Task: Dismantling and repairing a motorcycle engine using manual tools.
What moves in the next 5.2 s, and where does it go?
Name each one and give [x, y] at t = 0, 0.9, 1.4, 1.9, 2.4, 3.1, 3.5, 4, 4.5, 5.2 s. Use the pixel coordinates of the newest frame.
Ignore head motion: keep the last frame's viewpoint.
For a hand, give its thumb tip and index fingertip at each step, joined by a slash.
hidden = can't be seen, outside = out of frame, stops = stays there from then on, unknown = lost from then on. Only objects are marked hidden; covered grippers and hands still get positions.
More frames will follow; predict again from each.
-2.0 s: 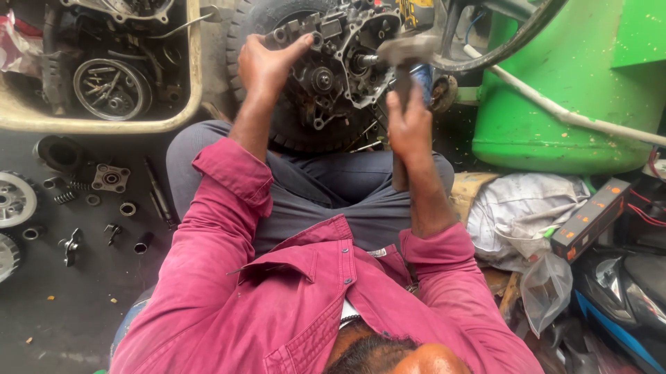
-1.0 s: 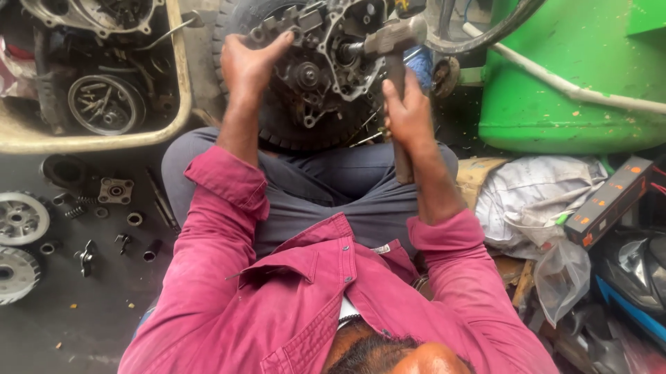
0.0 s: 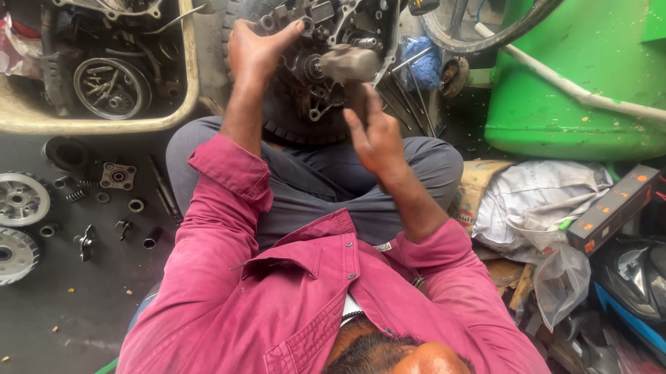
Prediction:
wooden-handled steel hammer: [354, 85] [428, 72] [413, 66] hidden hidden hidden hidden hidden hidden hidden
crankcase half with large bearing bore: [325, 44] [312, 50] [297, 43] [308, 49] [323, 44] [330, 49] stops
left hand: [299, 24]/[252, 26] [252, 16]/[249, 38] [270, 42]/[250, 37] [292, 66]/[255, 51] [302, 65]/[254, 41] [306, 72]/[273, 48] [311, 68]/[273, 45] [310, 73]/[273, 48] [311, 60]/[270, 31] [304, 63]/[269, 35]
right hand: [348, 110]/[367, 78] [430, 91]/[440, 81] [418, 83]/[430, 71] outside/[359, 21] [360, 31]/[380, 9] [363, 55]/[390, 4] [370, 51]/[383, 4] [368, 56]/[385, 6] [372, 49]/[392, 9] [373, 50]/[391, 7]

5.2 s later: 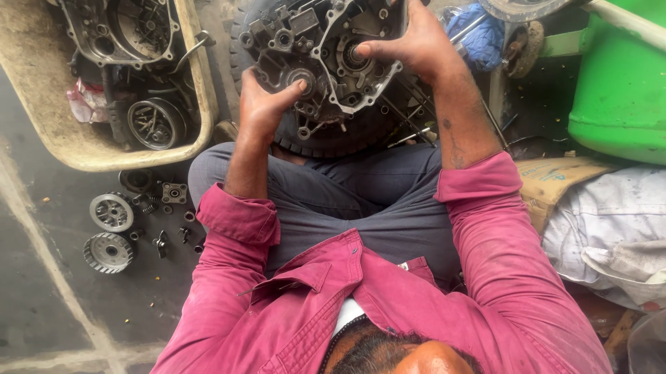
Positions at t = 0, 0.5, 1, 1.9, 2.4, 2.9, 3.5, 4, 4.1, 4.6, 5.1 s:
wooden-handled steel hammer: hidden hidden [455, 72] [433, 48] [382, 56] [383, 40] [440, 54] [458, 81] [450, 81] [473, 101] [473, 101]
left hand: [301, 82]/[270, 63] [297, 78]/[269, 62] [295, 78]/[264, 65] [302, 68]/[266, 66] [307, 68]/[264, 67] [306, 68]/[264, 66] [308, 66]/[264, 65] [297, 60]/[265, 64] [300, 65]/[261, 66] [300, 77]/[267, 66] [296, 79]/[270, 66]
right hand: [362, 51]/outside [369, 43]/outside [455, 87]/[471, 75] [437, 71]/[453, 54] [394, 74]/[409, 35] [395, 62]/[415, 14] [443, 65]/[460, 32] [468, 94]/[478, 78] [449, 77]/[468, 59] [393, 6]/[398, 24] [388, 16]/[380, 25]

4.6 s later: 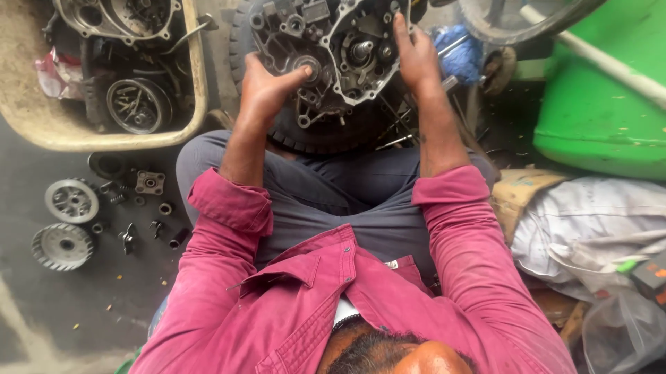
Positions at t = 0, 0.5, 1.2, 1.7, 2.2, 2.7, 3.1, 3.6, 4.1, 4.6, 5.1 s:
crankcase half with large bearing bore: [331, 52] [339, 52] [346, 55] [348, 54] [344, 52] [334, 43] [233, 49] [144, 177] [181, 202] [72, 293] [97, 302]
left hand: [307, 69]/[271, 53] [301, 71]/[272, 55] [297, 74]/[272, 55] [292, 72]/[264, 54] [267, 37]/[234, 15] outside [160, 80]/[212, 23] [79, 171]/[149, 131] [202, 206]/[215, 180] [97, 292]/[97, 282] [121, 315]/[123, 300]
right hand: [400, 16]/[399, 34] [397, 24]/[386, 31] [396, 17]/[394, 31] [398, 17]/[398, 21] [414, 4]/[407, 9] outside [335, 56]/outside [314, 104]/[301, 116] [276, 75]/[267, 53] [401, 28]/outside [439, 50]/[465, 13]

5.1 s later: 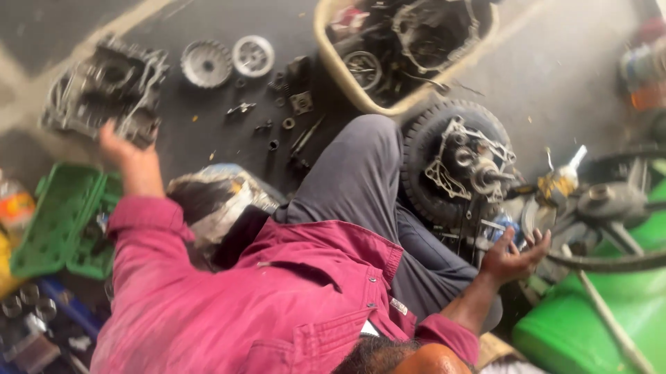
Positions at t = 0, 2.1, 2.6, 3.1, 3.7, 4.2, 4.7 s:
crankcase half with large bearing bore: [109, 91] [263, 152] stops
clear plastic bag: [540, 256] [540, 256] [540, 256] [540, 256] [540, 256] [565, 267] [568, 271]
blue cloth: [540, 257] [540, 257] [540, 257] [540, 257] [540, 257] [566, 268] [570, 272]
left hand: [102, 116]/[114, 107] [501, 144]/[480, 133] unknown
right hand: [512, 227]/[550, 228] [528, 180]/[533, 181] [535, 182]/[537, 183] [561, 232]/[557, 243] [506, 244]/[497, 248] [521, 255]/[520, 256] [527, 258]/[522, 261]

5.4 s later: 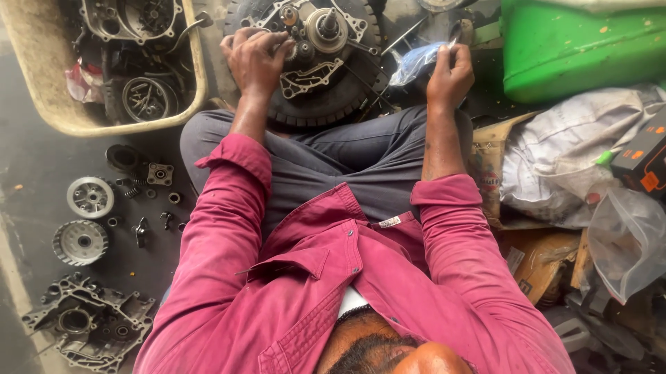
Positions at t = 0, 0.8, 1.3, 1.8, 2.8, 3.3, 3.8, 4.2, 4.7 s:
clear plastic bag: [418, 63] [400, 64] [360, 120] [365, 143] [389, 120] [373, 113] [359, 137] [341, 126] [334, 124]
blue cloth: [418, 63] [400, 64] [360, 120] [365, 143] [389, 122] [375, 114] [359, 138] [341, 130] [333, 129]
left hand: [292, 38]/[285, 34] [289, 27]/[279, 17] [343, 104]/[339, 95] [366, 159]/[363, 134] [370, 148]/[363, 124] [372, 132]/[367, 121] [355, 110]/[351, 117] [336, 87]/[333, 108] [323, 80]/[321, 105]
right hand: [446, 44]/[446, 52] [434, 54]/[430, 61] [412, 93]/[413, 94] [378, 152]/[379, 135] [414, 151]/[423, 137] [399, 154]/[400, 151] [377, 149]/[368, 154] [360, 147]/[354, 157] [349, 153]/[354, 166]

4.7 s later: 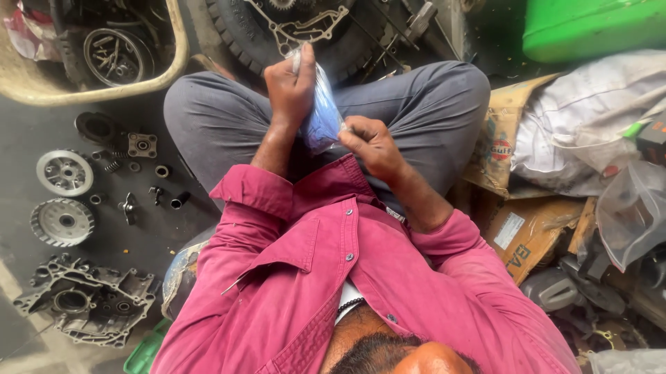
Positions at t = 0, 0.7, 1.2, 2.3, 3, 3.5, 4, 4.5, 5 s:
clear plastic bag: [321, 106] [310, 93] [309, 107] [345, 96] [330, 94] [318, 101] [319, 75] [330, 89] [346, 97]
blue cloth: [321, 111] [312, 97] [309, 114] [345, 96] [330, 94] [318, 101] [326, 76] [349, 80] [416, 69]
left hand: [309, 46]/[309, 76] [286, 31]/[294, 58] [304, 46]/[313, 67] [333, 109]/[333, 85] [331, 83]/[327, 75] [313, 60]/[307, 61] [293, 48]/[296, 48] [305, 58]/[311, 58] [320, 60]/[326, 62]
right hand: [344, 131]/[351, 145] [381, 77]/[395, 60] [324, 115]/[322, 92] [377, 88]/[376, 84] [337, 115]/[354, 106] [336, 125]/[344, 122] [376, 87]/[382, 60] [380, 75]/[378, 76] [476, 57]/[459, 41]

